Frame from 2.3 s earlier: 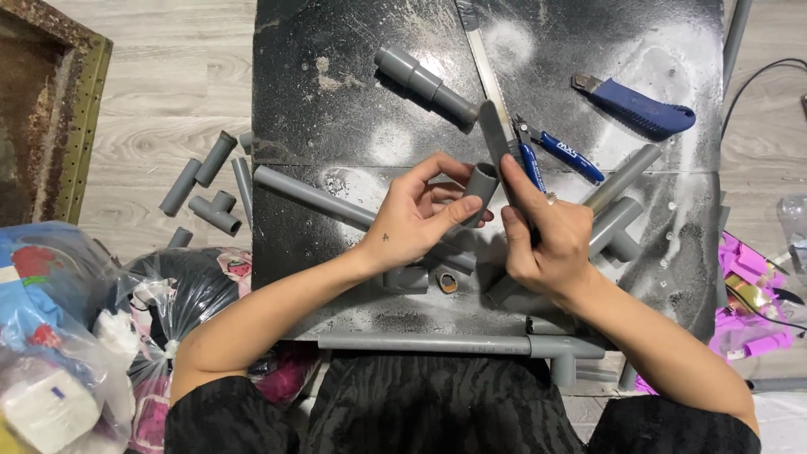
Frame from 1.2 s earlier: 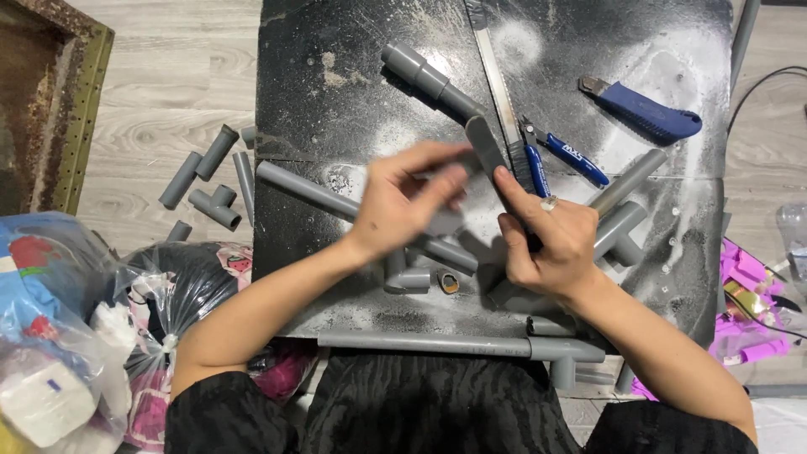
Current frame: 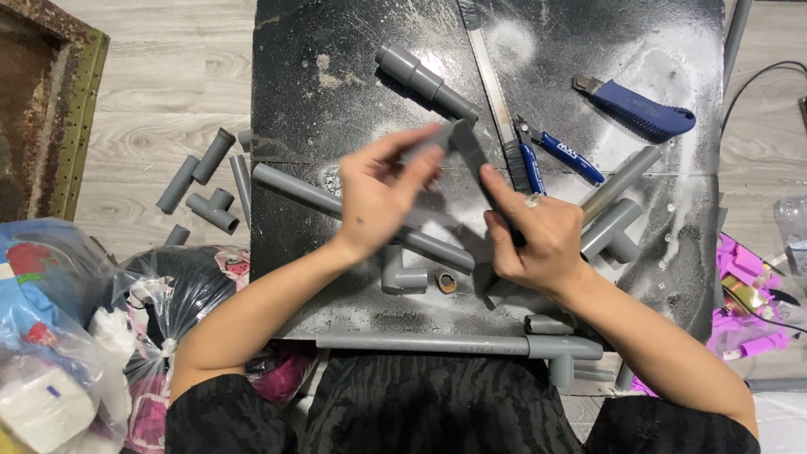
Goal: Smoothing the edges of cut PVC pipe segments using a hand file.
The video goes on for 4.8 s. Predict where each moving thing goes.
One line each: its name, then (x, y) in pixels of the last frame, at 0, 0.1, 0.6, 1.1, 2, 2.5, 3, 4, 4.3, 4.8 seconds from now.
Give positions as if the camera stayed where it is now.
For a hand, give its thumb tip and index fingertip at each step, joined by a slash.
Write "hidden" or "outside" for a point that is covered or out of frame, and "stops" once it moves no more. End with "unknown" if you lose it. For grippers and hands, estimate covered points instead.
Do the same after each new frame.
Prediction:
flat dark hand file: (485, 177) (483, 172) (487, 178) (498, 167) (468, 190) stops
short gray PVC pipe segment: (429, 149) (402, 116) (436, 163) (468, 186) (472, 186) (492, 197) (496, 187) (504, 212) (499, 219) (484, 218)
gray PVC tee fitting: (214, 209) (214, 209) (214, 209) (214, 209) (214, 209) (214, 209) (220, 204) (431, 200) (430, 204) (428, 216)
left hand: (439, 148)/(440, 127) (395, 116)/(404, 100) (463, 173)/(453, 133) (480, 198)/(482, 170) (459, 203)/(437, 187) (167, 46)/(196, 80) (229, 210)/(214, 190) (472, 234)/(468, 189) (476, 239)/(469, 198) (463, 234)/(455, 212)
right hand: (491, 212)/(482, 170) (491, 209)/(482, 170) (493, 212)/(483, 171) (507, 208)/(499, 162) (475, 217)/(498, 156) (488, 206)/(484, 178) (500, 199)/(492, 172) (486, 225)/(492, 194) (480, 227)/(481, 204) (484, 220)/(486, 192)

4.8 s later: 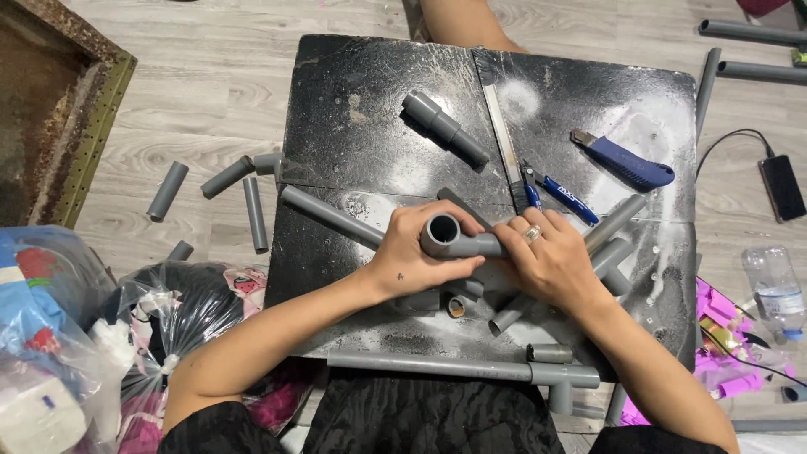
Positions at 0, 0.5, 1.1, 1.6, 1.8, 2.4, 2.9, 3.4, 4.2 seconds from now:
short gray PVC pipe segment: (494, 245) hidden hidden hidden hidden hidden (514, 220) (533, 217) (531, 219)
gray PVC tee fitting: (446, 238) (450, 251) (451, 256) (454, 249) (464, 245) (480, 218) (476, 208) (493, 197) (490, 200)
gray PVC tee fitting: (270, 164) (270, 164) (270, 164) (270, 164) (270, 164) (270, 164) (270, 164) (252, 166) (143, 123)
medium-length gray PVC pipe: (271, 214) (271, 214) (271, 214) (271, 214) (271, 214) (271, 214) (271, 209) (251, 205) (198, 193)
left hand: (477, 257)/(474, 236) (480, 271)/(477, 239) (484, 275)/(483, 235) (488, 263)/(486, 234) (495, 271)/(494, 202) (181, 164)/(193, 151) (285, 214)/(294, 204) (259, 196)/(242, 179) (179, 140)/(187, 125)
right hand: (495, 247)/(497, 222) (483, 266)/(489, 241) (487, 266)/(489, 243) (490, 265)/(496, 236) (490, 251)/(491, 225) (514, 230)/(504, 202) (512, 226)/(502, 197) (520, 222)/(514, 191) (520, 228)/(515, 196)

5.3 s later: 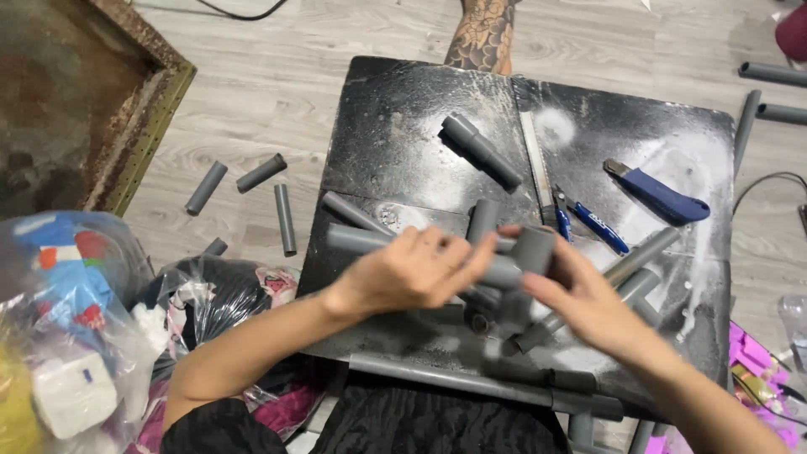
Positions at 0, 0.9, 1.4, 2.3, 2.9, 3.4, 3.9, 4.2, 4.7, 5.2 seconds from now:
short gray PVC pipe segment: hidden (517, 250) (517, 250) (525, 252) (525, 258) (530, 272) (534, 269) (529, 270) (536, 275) hidden
gray PVC tee fitting: (483, 227) (483, 227) (483, 227) (464, 225) (460, 232) (476, 262) (462, 241) (463, 241) (468, 261) (474, 281)
gray PVC tee fitting: (525, 271) (611, 220) (596, 227) (593, 255) (587, 258) (599, 282) (593, 268) (592, 270) (601, 284) (597, 320)
medium-length gray PVC pipe: (401, 250) (262, 244) (273, 232) stops
left hand: (467, 254)/(495, 229) (267, 213)/(249, 211) (249, 158)/(249, 137) (493, 253)/(520, 231) (504, 259)/(514, 246) (509, 279)/(516, 258) (512, 273)/(517, 259) (515, 259)/(514, 258) (522, 274)/(540, 254) (516, 312)/(513, 280)
right hand: (517, 286)/(502, 234) (579, 227)/(593, 207) (569, 232)/(583, 219) (581, 250)/(575, 241) (566, 260)/(566, 250) (543, 294)/(581, 269) (558, 287)/(580, 259) (538, 290)/(571, 263) (548, 295)/(587, 272) (542, 308)/(557, 301)

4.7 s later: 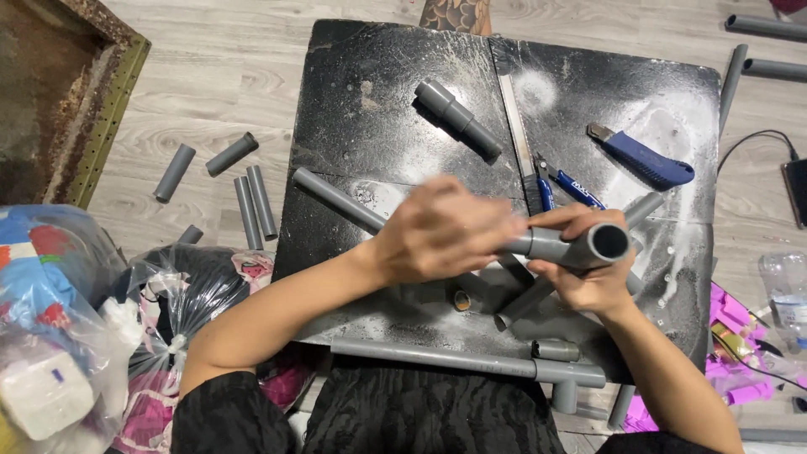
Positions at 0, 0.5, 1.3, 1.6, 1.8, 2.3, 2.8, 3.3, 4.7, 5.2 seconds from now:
gray PVC tee fitting: (451, 232) (458, 252) (467, 250) (461, 271) (455, 288) (452, 276) (458, 233) (459, 236) (636, 132) (475, 214)
gray PVC tee fitting: (588, 248) (584, 285) (577, 299) (578, 308) (579, 285) (569, 265) (559, 298) (574, 260) (751, 202) (595, 236)
left hand: (503, 244)/(522, 222) (499, 284)/(495, 251) (510, 286)/(504, 253) (509, 298)/(488, 266) (503, 294)/(484, 276) (507, 273)/(486, 262) (498, 233)/(492, 243) (487, 215)/(481, 240) (581, 14)/outside (524, 260)/(521, 220)
right hand: (533, 263)/(573, 237) (526, 278)/(542, 268) (533, 279)/(547, 277) (529, 284)/(542, 288) (528, 266)/(539, 271) (526, 247)/(535, 256) (526, 266)/(542, 275) (531, 236)/(542, 250) (737, 176)/(741, 177) (524, 265)/(560, 232)

